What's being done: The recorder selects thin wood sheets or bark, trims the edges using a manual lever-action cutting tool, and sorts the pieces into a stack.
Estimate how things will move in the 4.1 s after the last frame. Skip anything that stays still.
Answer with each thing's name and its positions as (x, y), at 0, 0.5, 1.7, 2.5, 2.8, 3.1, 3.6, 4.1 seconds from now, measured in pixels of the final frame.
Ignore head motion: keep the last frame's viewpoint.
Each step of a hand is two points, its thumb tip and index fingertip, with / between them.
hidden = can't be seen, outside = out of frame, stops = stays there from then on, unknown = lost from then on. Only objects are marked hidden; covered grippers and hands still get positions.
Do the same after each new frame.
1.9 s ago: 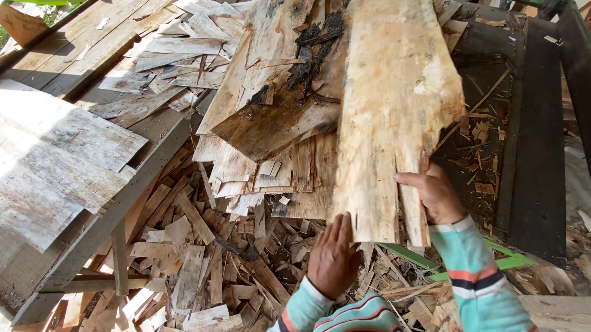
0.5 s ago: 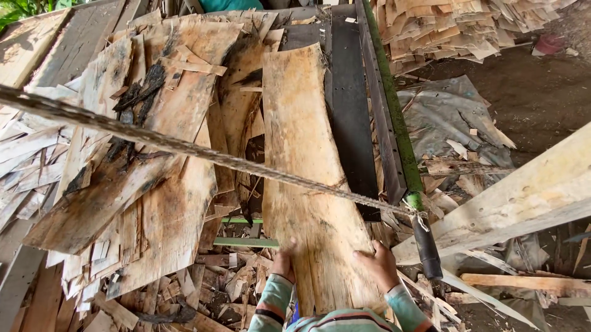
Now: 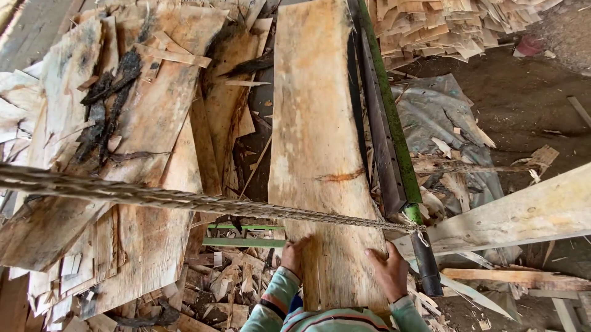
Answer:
long pale wood veneer sheet: (319, 152) (322, 167) (328, 137) (322, 128) (312, 149) (308, 171) (326, 135) (295, 160)
green cutter lever with blade and black handle: (395, 148) (386, 139) (373, 139) (378, 141) (380, 143) (384, 153) stops
left hand: (303, 239)/(307, 240) (324, 268)/(319, 268) (321, 211)/(324, 210) (316, 199)/(317, 191) (300, 238)/(304, 233) (294, 275)/(300, 270) (319, 232)/(321, 230) (274, 228)/(296, 224)
right hand: (368, 250)/(375, 244) (420, 247)/(406, 243) (400, 264)/(408, 260) (406, 263)/(416, 263) (436, 250)/(409, 247) (327, 268)/(344, 254) (335, 217)/(347, 195) (278, 237)/(285, 219)

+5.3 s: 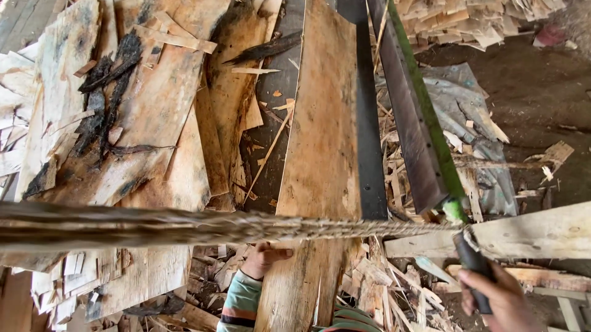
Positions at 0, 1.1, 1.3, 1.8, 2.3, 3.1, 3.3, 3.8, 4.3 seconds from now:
long pale wood veneer sheet: (322, 161) (343, 147) (347, 143) (348, 127) (352, 127) (346, 135) (353, 140) (357, 164) (365, 159)
green cutter lever with blade and black handle: (423, 134) (419, 128) (419, 129) (420, 132) (426, 136) (431, 155) (438, 171) stops
left hand: (286, 257)/(288, 242) (321, 252)/(322, 242) (319, 240)/(318, 225) (324, 210)/(321, 193) (323, 211)/(324, 195) (313, 183)/(325, 189) (324, 187)/(328, 189) (334, 192)/(335, 190) (343, 170)/(343, 171)
right hand: (464, 276)/(459, 262) (456, 271)/(453, 262) (454, 271)/(451, 263) (444, 270)/(450, 275) (442, 272)/(451, 271) (440, 266)/(443, 269) (472, 266)/(441, 256) (377, 266)/(379, 268) (380, 267)/(384, 268)

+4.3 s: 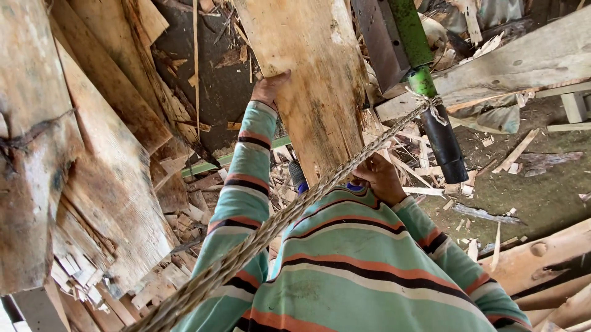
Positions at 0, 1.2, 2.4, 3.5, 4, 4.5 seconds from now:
long pale wood veneer sheet: (307, 46) (125, 145) (134, 115) (124, 170) (132, 148) (42, 205)
green cutter lever with blade and black handle: (392, 32) (374, 19) (366, 10) outside outside hidden
left hand: (288, 71)/(289, 71) (239, 108)/(246, 105) (235, 103)/(231, 106) (222, 172)/(226, 166) (234, 208)/(219, 199) outside
right hand: (355, 167)/(360, 166) (412, 157)/(420, 134) (413, 151)/(422, 126) (384, 149)/(385, 142) unknown

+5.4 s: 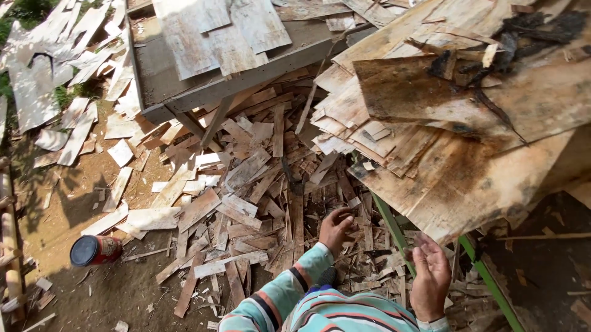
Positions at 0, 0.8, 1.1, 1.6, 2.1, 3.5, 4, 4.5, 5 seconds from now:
wide dark-stained wood veneer sheet: (531, 88) (531, 88) (531, 88) (496, 110) (487, 131) (502, 96) (502, 96) (489, 114) (475, 128)
ragged black bark clump: (503, 55) (503, 55) (503, 55) (503, 55) (471, 75) hidden hidden hidden hidden
small bunch of bark and wood chips: (448, 66) (448, 66) (448, 66) (448, 66) (448, 66) (448, 66) (424, 115) outside hidden
left hand: (350, 217)/(350, 209) (341, 147)/(331, 134) (345, 99)/(335, 97) (373, 179)/(374, 177) (347, 226)/(346, 219) (360, 137)/(352, 111) (394, 126)/(397, 123) (378, 154)/(378, 138) (357, 145)/(358, 130)
right hand: (418, 247)/(420, 236) (417, 267)/(414, 259) (420, 231)/(419, 223) (469, 149)/(491, 147) (417, 117)/(466, 106) unknown

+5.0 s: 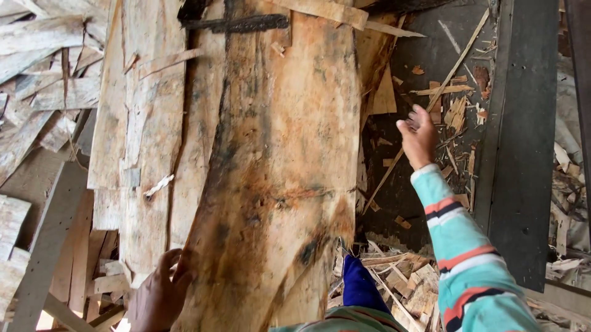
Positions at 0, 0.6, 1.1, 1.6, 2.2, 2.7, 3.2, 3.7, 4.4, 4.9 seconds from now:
wide dark-stained wood veneer sheet: (286, 129) (271, 88) stops
pair of tan veneer strips: (319, 7) (319, 7) (319, 7) (319, 7) outside outside outside hidden hidden hidden
narrow veneer strip with dark spot: (284, 26) (284, 26) (284, 26) (284, 26) (284, 26) (284, 26) (284, 26) (284, 26) outside outside
thin black bark strip: (238, 24) (238, 24) (238, 24) (238, 24) (238, 24) (238, 24) (238, 24) (238, 24) (238, 24) outside
left hand: (195, 272)/(182, 251) (322, 146)/(292, 123) (321, 154)/(291, 132) (316, 150)/(287, 129) (317, 150)/(288, 132) (315, 151)/(287, 132) (313, 151)/(285, 132) (312, 149)/(284, 129) (313, 147)/(284, 128) (316, 144)/(289, 125)
right hand: (401, 123)/(415, 108) (389, 60)/(393, 36) (416, 10)/outside unknown

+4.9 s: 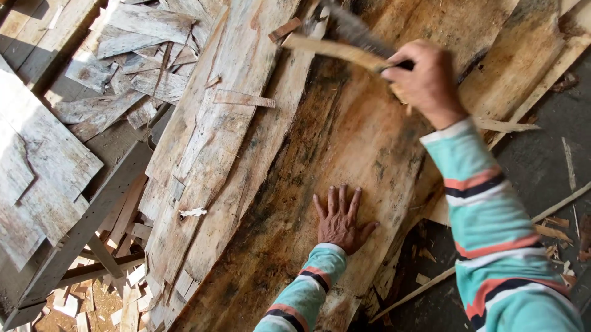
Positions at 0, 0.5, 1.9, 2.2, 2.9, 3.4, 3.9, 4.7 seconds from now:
wide dark-stained wood veneer sheet: (356, 148) (356, 148) (356, 148) (356, 148) (300, 249) (305, 251) (353, 298) outside
left hand: (378, 223)/(357, 187) (369, 214)/(348, 178) (374, 202)/(351, 166) (372, 212)/(348, 174) (189, 313)/(181, 301) outside/(217, 320) outside outside
right hand: (394, 71)/(401, 69) outside unknown

